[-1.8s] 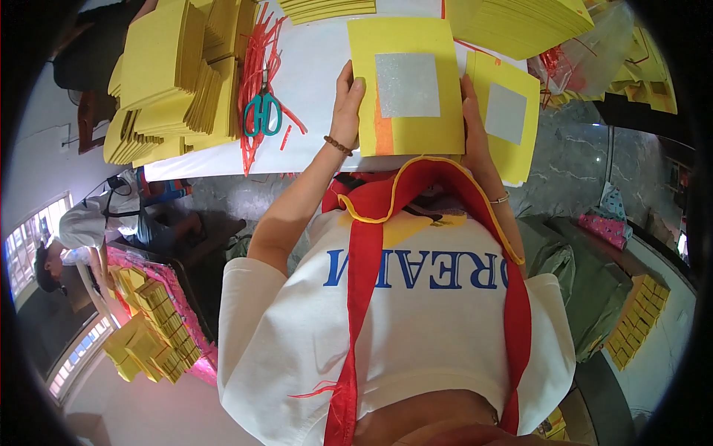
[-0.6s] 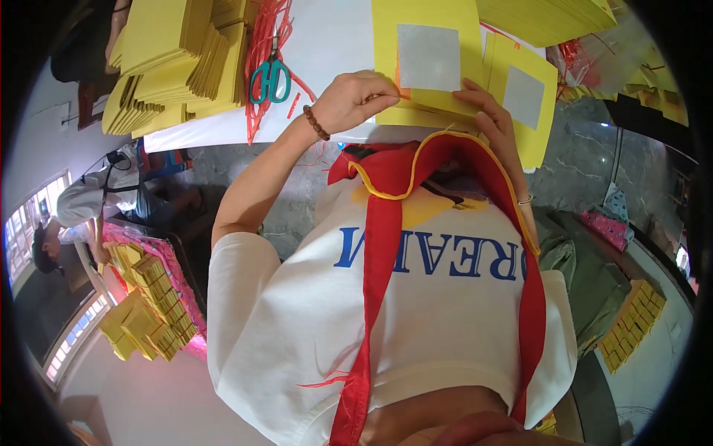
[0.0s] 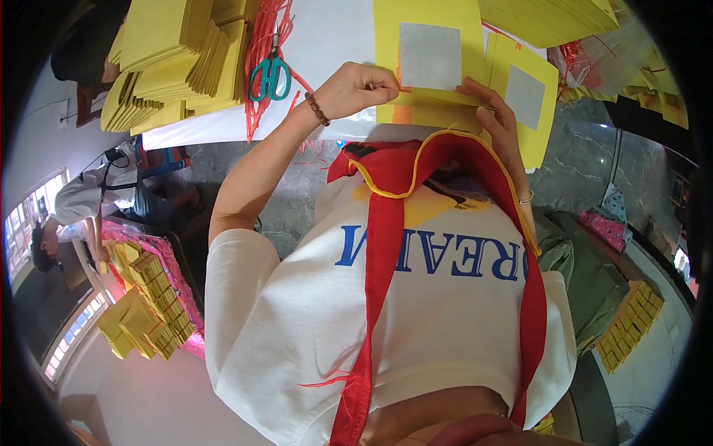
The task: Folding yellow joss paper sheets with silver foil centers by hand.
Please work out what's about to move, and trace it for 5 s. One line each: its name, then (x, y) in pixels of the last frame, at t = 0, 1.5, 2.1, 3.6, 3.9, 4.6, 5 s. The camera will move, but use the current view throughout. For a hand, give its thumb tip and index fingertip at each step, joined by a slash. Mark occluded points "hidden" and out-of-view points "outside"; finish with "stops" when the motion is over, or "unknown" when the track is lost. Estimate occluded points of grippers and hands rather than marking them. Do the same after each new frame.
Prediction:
left hand: (390, 94)/(390, 96) (392, 94)/(390, 99) (391, 89)/(393, 97) (401, 94)/(407, 86) (386, 128)/(409, 103) (385, 92)/(392, 83) (387, 126)/(408, 99)
right hand: (474, 110)/(465, 86) (459, 119)/(465, 80) (464, 111)/(464, 82) (469, 103)/(466, 89) (468, 100)/(465, 91) (471, 103)/(470, 83) (475, 94)/(473, 76)

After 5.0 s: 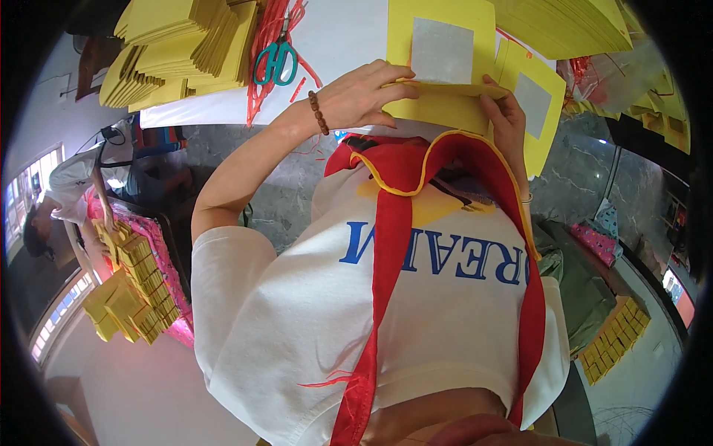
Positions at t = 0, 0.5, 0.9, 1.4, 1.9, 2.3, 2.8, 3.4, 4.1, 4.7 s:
left hand: (391, 120)/(416, 95) (395, 103)/(403, 92) (401, 91)/(406, 66) (381, 80)/(409, 68) (396, 74)/(394, 67) (392, 57)/(385, 58) (393, 55)/(382, 49) (457, 87)/(462, 51) (434, 86)/(444, 50) (431, 100)/(442, 56)
right hand: (482, 97)/(482, 79) (486, 96)/(484, 79) (475, 104)/(478, 89) (477, 103)/(481, 81) (469, 105)/(466, 97) (471, 89)/(477, 68) (467, 86)/(472, 70) (465, 85)/(471, 67) (424, 98)/(440, 66) (429, 96)/(443, 63)

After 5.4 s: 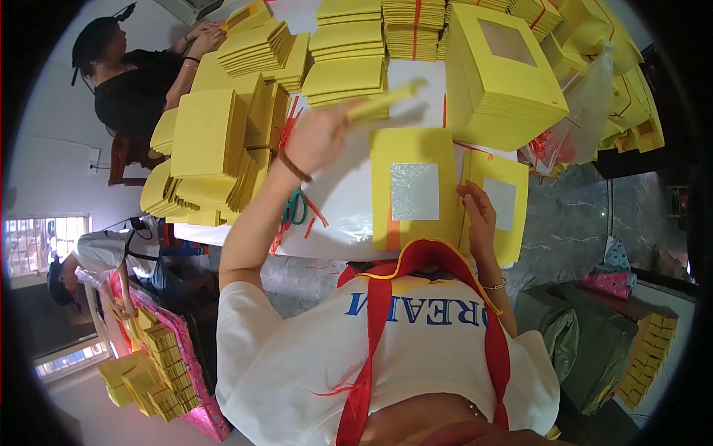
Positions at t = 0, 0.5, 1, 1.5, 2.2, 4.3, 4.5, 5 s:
stack of yellow joss paper with silver foil: (413, 188) (413, 188) (413, 188) (413, 188) (407, 185) (409, 241) stops
bunch of yellow joss paper sheets: (381, 103) (348, 74) (348, 78) (342, 77) hidden hidden hidden hidden
left hand: (350, 126)/(360, 103) (335, 88)/(344, 72) (359, 98)/(353, 78) (351, 122)/(339, 102) (379, 181)/(364, 157) (376, 223)/(375, 220) (376, 222)/(376, 217) (374, 233)/(397, 224)
right hand: (467, 197)/(465, 182) (464, 202)/(462, 190) (462, 201)/(460, 190) (462, 191)/(459, 177) (437, 190)/(445, 167) (446, 227)/(442, 211) (446, 220)/(443, 208) (447, 212)/(445, 201)

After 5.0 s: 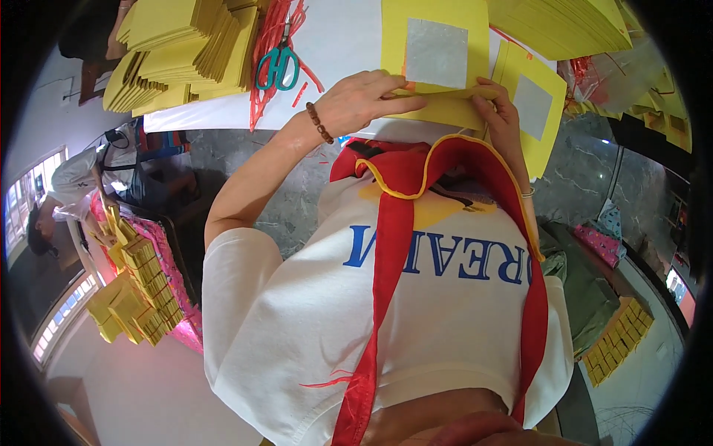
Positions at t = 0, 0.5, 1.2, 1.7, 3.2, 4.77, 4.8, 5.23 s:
bunch of yellow joss paper sheets: (436, 52) (436, 53) (437, 49) (435, 76) (433, 59) stops
left hand: (383, 105)/(416, 95) (390, 119)/(413, 101) (380, 83)/(406, 56) (372, 105)/(403, 93) (428, 62)/(420, 26) (412, 102)/(419, 59) (411, 102)/(419, 60) (426, 98)/(452, 68)
right hand: (475, 99)/(473, 87) (477, 99)/(474, 87) (474, 103)/(474, 91) (466, 128)/(468, 108) (468, 77)/(472, 65) (429, 80)/(435, 47) (439, 74)/(444, 42) (486, 45)/(483, 28)

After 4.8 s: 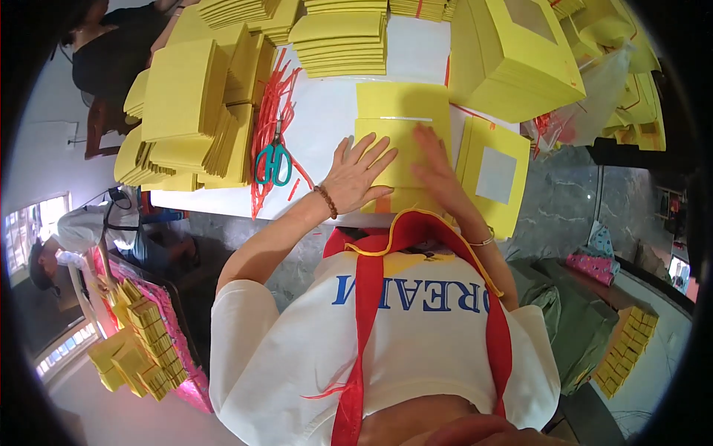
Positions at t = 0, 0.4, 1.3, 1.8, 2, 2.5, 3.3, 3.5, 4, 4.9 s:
stack of yellow joss paper with silver foil: (402, 100) (402, 100) (402, 100) (402, 100) (402, 100) (402, 100) (406, 143) (407, 146) (407, 142) (405, 148)
bunch of yellow joss paper sheets: (401, 153) (404, 151) (343, 23) (346, 25) (349, 28) (345, 29) (337, 23) (337, 23) (337, 23) hidden
left hand: (389, 191)/(393, 151) (402, 185)/(423, 153) (329, 35)/(343, 12) (333, 39)/(345, 24) (339, 50)/(348, 29) (351, 60)/(349, 18) (374, 131)/(361, 113) (377, 135)/(362, 115) (338, 128)/(345, 119) (347, 148)/(358, 132)
right hand: (411, 165)/(413, 132) (450, 130)/(448, 111) (468, 139)/(459, 129) (465, 144)/(459, 135) (465, 145)/(459, 136) (637, 239)/(660, 201) (434, 149)/(445, 124) (435, 155)/(446, 126) (443, 157)/(460, 127) (457, 160)/(456, 140)

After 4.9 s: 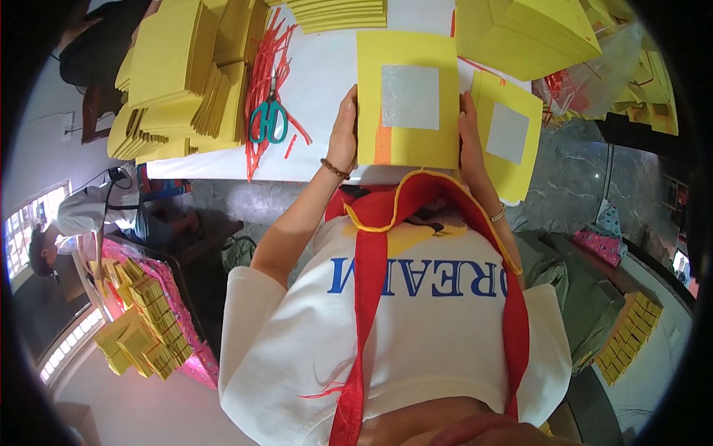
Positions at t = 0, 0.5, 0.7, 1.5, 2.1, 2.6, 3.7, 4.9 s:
stack of yellow joss paper with silver foil: (409, 98) (410, 97) (405, 156) stops
left hand: (346, 99)/(359, 85) (350, 97)/(354, 79) (350, 121)/(348, 97) (371, 144)/(371, 136) (367, 128)/(365, 131) (369, 146)/(379, 141) (371, 141)/(375, 128) (371, 120)/(372, 112)
right hand: (466, 113)/(464, 95) (461, 115)/(463, 92) (450, 138)/(449, 115) (450, 140)/(442, 128) (440, 153)/(450, 110) (441, 148)/(448, 112) (447, 144)/(442, 124) (449, 128)/(449, 115)

